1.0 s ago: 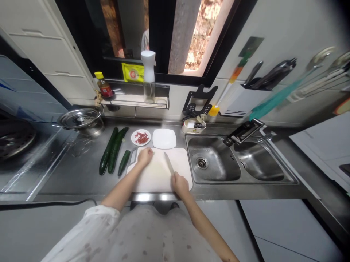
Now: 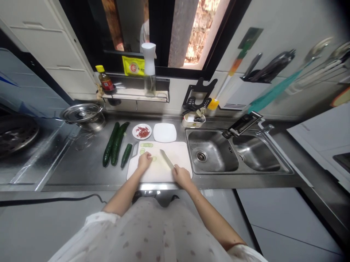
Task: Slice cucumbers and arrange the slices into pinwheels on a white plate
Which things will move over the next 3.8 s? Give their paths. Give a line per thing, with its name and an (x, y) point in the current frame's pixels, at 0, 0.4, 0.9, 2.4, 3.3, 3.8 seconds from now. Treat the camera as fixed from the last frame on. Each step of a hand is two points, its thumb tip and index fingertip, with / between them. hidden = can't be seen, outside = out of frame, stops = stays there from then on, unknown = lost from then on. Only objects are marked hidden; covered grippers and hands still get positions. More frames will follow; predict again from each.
kitchen knife: (168, 161) (164, 166) stops
right hand: (174, 169)/(175, 169) (173, 174)/(172, 174) (172, 175)/(171, 175) (171, 177)/(169, 175) (172, 178)/(169, 176) (169, 174)/(167, 174)

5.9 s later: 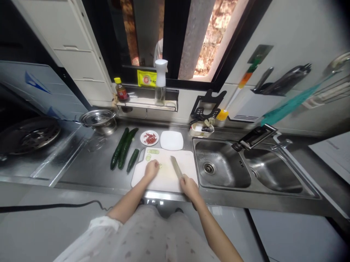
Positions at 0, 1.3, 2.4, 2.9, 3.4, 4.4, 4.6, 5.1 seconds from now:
kitchen knife: (177, 169) (176, 169) (175, 169) (175, 169) (174, 168) (170, 176) stops
thin cucumber slice: (160, 165) (148, 159) hidden hidden (147, 160) stops
thin cucumber slice: hidden hidden (157, 152) (161, 159) (160, 166) stops
left hand: (157, 165)/(158, 166) (145, 160)/(146, 161) (155, 153)/(157, 151) (158, 158)/(159, 157) (158, 165)/(159, 163) (156, 165)/(157, 161) stops
right hand: (183, 178)/(182, 178) (181, 178)/(181, 177) (181, 179)/(180, 180) (180, 179)/(180, 179) (180, 178)/(180, 178) (177, 183)/(177, 184) (177, 183)/(178, 184) (179, 181)/(178, 181)

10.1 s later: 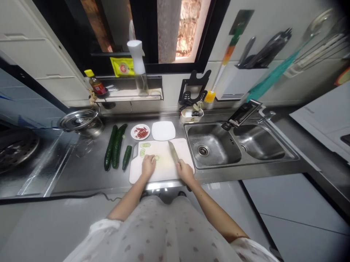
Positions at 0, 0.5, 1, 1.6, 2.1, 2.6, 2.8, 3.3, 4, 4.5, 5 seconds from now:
kitchen knife: (174, 154) (170, 155) (169, 154) (169, 154) (169, 155) (169, 155) (169, 155) (168, 155) (167, 161) stops
thin cucumber slice: (156, 157) (158, 158) (148, 157) (142, 156) (142, 156) (142, 156) (142, 156) (142, 156) (142, 156) hidden hidden
thin cucumber slice: hidden hidden hidden hidden hidden (148, 144) (148, 143) (152, 147) (156, 156) stops
left hand: (153, 159)/(155, 156) (155, 158)/(155, 158) (147, 157)/(146, 157) (138, 158)/(140, 157) (139, 158)/(141, 157) (148, 145)/(149, 142) (147, 144)/(149, 145) (152, 146)/(150, 146) (153, 156)/(153, 153) stops
right hand: (178, 163)/(178, 163) (175, 164)/(175, 164) (174, 164)/(174, 164) (174, 164)/(174, 165) (174, 164)/(174, 165) (174, 164)/(175, 165) (174, 164)/(175, 165) (174, 165)/(175, 165) (175, 168)/(175, 169) (174, 170)/(174, 170) (175, 171)/(173, 170)

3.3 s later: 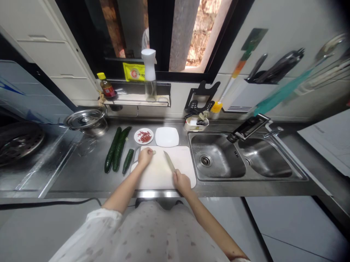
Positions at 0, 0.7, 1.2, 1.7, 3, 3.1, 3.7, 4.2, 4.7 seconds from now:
kitchen knife: (170, 162) (168, 169) stops
thin cucumber slice: (154, 153) (157, 162) stops
left hand: (154, 152)/(152, 152) (154, 161)/(155, 158) stops
right hand: (175, 173)/(175, 174) (176, 177)/(176, 178) (174, 179)/(175, 179) (175, 180)/(173, 179) (177, 182)/(175, 180) (177, 182)/(175, 180) (174, 177)/(172, 176) (174, 178)/(172, 177) (176, 180)/(174, 178)

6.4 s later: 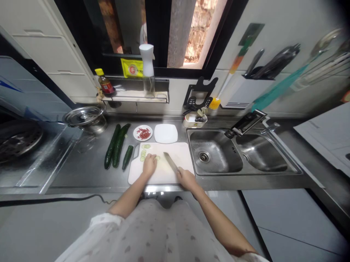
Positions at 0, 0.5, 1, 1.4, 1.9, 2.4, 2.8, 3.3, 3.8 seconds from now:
kitchen knife: (172, 164) (171, 159) (170, 157) (169, 157) (168, 158) stops
thin cucumber slice: (158, 157) (159, 158) (145, 161) (142, 160) hidden hidden hidden hidden (141, 161)
thin cucumber slice: hidden hidden hidden hidden hidden (148, 145) (148, 145) (155, 150) (158, 157)
left hand: (155, 159)/(156, 156) (156, 158)/(157, 158) (144, 161)/(144, 161) (139, 162)/(141, 161) (144, 151)/(145, 148) (146, 147)/(147, 145) (146, 147)/(148, 144) (154, 150)/(153, 149) (155, 157)/(156, 156)
right hand: (178, 171)/(178, 172) (175, 169)/(175, 169) (174, 167)/(174, 167) (174, 167)/(173, 167) (173, 168)/(172, 169) stops

